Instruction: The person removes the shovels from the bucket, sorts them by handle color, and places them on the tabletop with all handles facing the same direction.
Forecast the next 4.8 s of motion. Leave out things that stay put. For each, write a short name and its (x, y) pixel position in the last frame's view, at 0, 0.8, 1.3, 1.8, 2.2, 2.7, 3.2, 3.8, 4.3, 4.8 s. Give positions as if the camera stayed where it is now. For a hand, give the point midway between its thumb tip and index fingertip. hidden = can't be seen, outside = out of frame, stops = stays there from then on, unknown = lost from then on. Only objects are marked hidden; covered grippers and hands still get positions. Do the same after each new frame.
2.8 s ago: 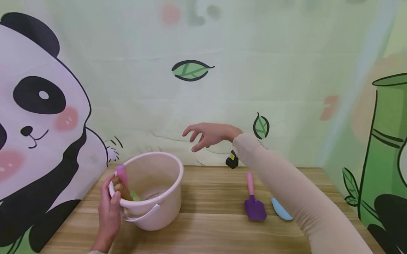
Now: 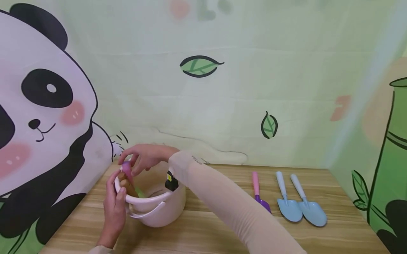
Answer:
purple shovel with pink handle: (130, 176) (131, 178) (132, 178) (133, 178) (135, 176) (137, 175) (141, 164) (145, 158) (156, 155) (164, 149)
right hand: (130, 168) (130, 168) (131, 168) (133, 166) (135, 162) (137, 157) (139, 145) (144, 139) (151, 133) (160, 127)

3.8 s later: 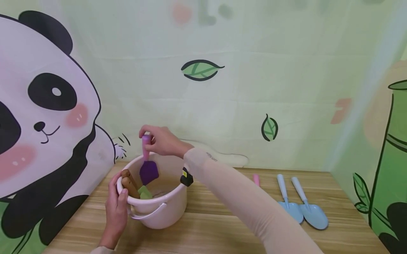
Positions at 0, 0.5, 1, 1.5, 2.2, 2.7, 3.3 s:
purple shovel with pink handle: (147, 160) (158, 157) (165, 151) (170, 145) (178, 134) (187, 129) (204, 126)
right hand: (145, 141) (153, 136) (161, 129) (168, 122) (179, 110) (185, 105) (203, 102)

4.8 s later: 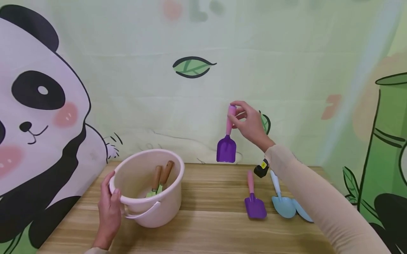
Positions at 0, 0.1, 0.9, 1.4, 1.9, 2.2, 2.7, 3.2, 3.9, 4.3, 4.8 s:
purple shovel with pink handle: (228, 135) (229, 138) (233, 159) (235, 169) (236, 179) (235, 183) (235, 191) (236, 195) stops
right hand: (225, 112) (227, 114) (230, 134) (231, 143) (230, 151) (230, 154) (229, 163) (228, 167) (229, 170) stops

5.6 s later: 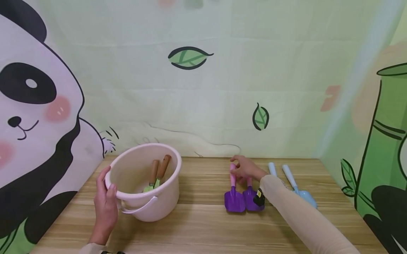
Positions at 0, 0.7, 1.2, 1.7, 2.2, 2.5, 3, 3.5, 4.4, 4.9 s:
purple shovel with pink handle: (233, 188) (221, 196) stops
right hand: (227, 163) (225, 160) (224, 160) (222, 161) (219, 155) (218, 151) (211, 143) (203, 140) (181, 141) (167, 145)

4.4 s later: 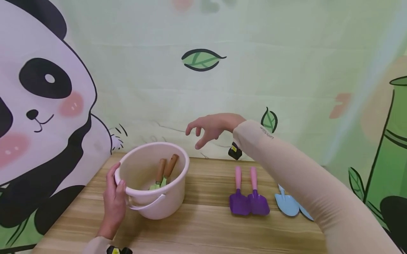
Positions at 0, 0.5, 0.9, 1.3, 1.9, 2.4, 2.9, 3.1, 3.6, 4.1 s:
pointed green trowel with wooden handle: (165, 177) (165, 177) (165, 177) (165, 177) (165, 177) (164, 177) (161, 177) (160, 176) (154, 178) (152, 177)
right hand: (190, 141) (176, 144) (164, 146) (157, 154) (162, 161) (164, 163) (159, 158) (157, 156) (150, 157) (150, 159)

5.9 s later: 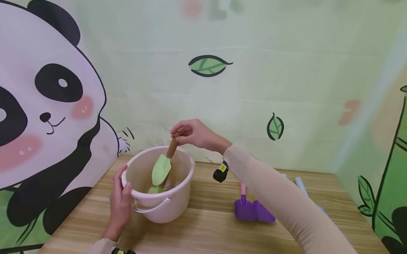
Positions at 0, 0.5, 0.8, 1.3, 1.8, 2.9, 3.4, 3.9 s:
pointed green trowel with wooden handle: (167, 159) (174, 148) (189, 140) (211, 136) (219, 141) (222, 173) (221, 184) (220, 186)
right hand: (174, 137) (186, 125) (197, 116) (216, 111) (223, 117) (223, 147) (220, 156) (219, 159)

